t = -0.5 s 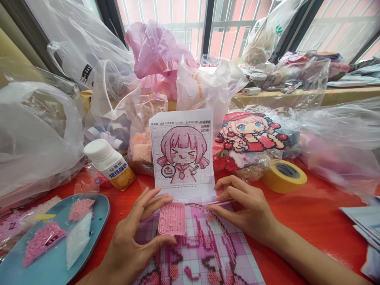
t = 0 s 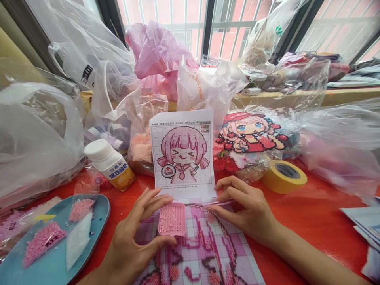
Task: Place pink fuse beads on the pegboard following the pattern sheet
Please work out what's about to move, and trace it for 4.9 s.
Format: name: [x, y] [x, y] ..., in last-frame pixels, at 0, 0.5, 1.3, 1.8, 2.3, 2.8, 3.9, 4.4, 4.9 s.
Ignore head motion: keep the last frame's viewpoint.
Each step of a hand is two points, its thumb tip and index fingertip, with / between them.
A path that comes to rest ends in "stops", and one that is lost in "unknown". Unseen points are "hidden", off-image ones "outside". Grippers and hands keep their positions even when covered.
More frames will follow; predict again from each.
small pink bead tray: [172, 220] [174, 222] [177, 228] [177, 228] [175, 226] [174, 222] stops
pink tweezers: [218, 203] [222, 200] [217, 209] [213, 211] [206, 215] [225, 199] hidden hidden hidden
left hand: [174, 230]/[158, 189] [175, 236]/[161, 192] [179, 248]/[167, 197] [179, 248]/[168, 198] [177, 245]/[163, 194] [176, 238]/[162, 193] [175, 238]/[163, 195] stops
right hand: [211, 205]/[222, 205] [214, 201]/[224, 204] [212, 209]/[219, 213] [210, 213]/[214, 215] [209, 217]/[205, 214] [216, 199]/[229, 204] [222, 190]/[239, 210] [223, 191]/[239, 210] [221, 192]/[234, 208]

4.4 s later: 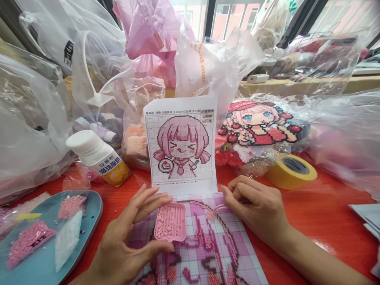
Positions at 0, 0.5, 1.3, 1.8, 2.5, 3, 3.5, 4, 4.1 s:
small pink bead tray: [170, 222] [171, 222] [170, 222] [166, 217] [164, 213] [155, 203] [96, 262] outside outside
pink tweezers: hidden hidden [240, 164] [230, 164] [242, 164] [247, 162] [235, 170] [213, 155] [212, 153]
left hand: [170, 239]/[158, 193] [169, 240]/[159, 194] [169, 238]/[159, 193] [162, 230]/[149, 188] [160, 226]/[150, 189] [154, 216]/[138, 180] outside/[86, 225] outside outside
right hand: [224, 187]/[241, 208] [222, 188]/[236, 206] [239, 180]/[229, 166] [235, 181]/[223, 167] [239, 174]/[241, 187] [237, 172]/[232, 175] [220, 171]/[219, 163] [201, 162]/[204, 155] [199, 160]/[203, 153]

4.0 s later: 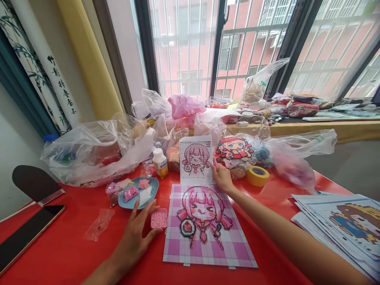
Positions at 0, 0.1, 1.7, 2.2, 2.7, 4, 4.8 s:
pink tweezers: [216, 164] [215, 162] [279, 277] outside [238, 275] [218, 180] [217, 182]
pink-haired girl pattern sheet: [197, 160] [195, 159] outside outside [193, 247] [175, 204] [178, 205]
left hand: [155, 224]/[156, 203] [155, 225]/[155, 201] [189, 284]/[194, 268] [171, 243]/[173, 249] [171, 202]/[162, 190] [166, 188]/[163, 180] [169, 190]/[164, 182]
right hand: [209, 167]/[211, 164] [208, 166]/[210, 163] [243, 266]/[234, 276] outside [227, 269]/[218, 244] [218, 181]/[216, 181] [218, 183]/[217, 183]

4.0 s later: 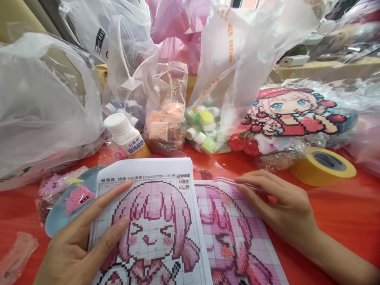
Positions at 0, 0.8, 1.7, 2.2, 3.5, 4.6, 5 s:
pink tweezers: [239, 184] [237, 188] [240, 186] [245, 182] [249, 186] [255, 180] [262, 183]
pink-haired girl pattern sheet: [150, 234] [150, 249] [149, 264] [150, 264] [153, 269] [152, 266] [152, 269]
left hand: [126, 211]/[124, 187] [128, 223]/[126, 192] [127, 236]/[127, 197] [127, 238]/[127, 198] [130, 239]/[131, 200] stops
right hand: [240, 186]/[236, 185] [239, 191]/[236, 191] [236, 187]/[237, 183] [241, 182]/[243, 184] [240, 184]/[243, 190] [246, 177]/[245, 180] [245, 180]/[249, 188]

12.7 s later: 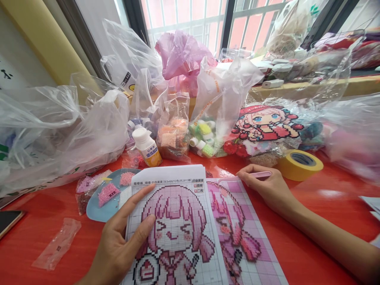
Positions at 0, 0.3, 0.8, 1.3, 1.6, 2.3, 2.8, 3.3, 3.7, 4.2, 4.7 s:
pink tweezers: [252, 175] [252, 175] [253, 175] [252, 175] [252, 174] [252, 174] [252, 174] [253, 174] [253, 174] [237, 172] [234, 166]
right hand: [237, 174]/[242, 181] [238, 174]/[242, 181] [238, 174]/[242, 181] [238, 174]/[242, 181] [238, 173]/[242, 181] [238, 172]/[242, 180] [237, 171]/[243, 181] [238, 171]/[243, 181] [238, 170]/[243, 180] [236, 171]/[239, 175] [238, 169]/[235, 169]

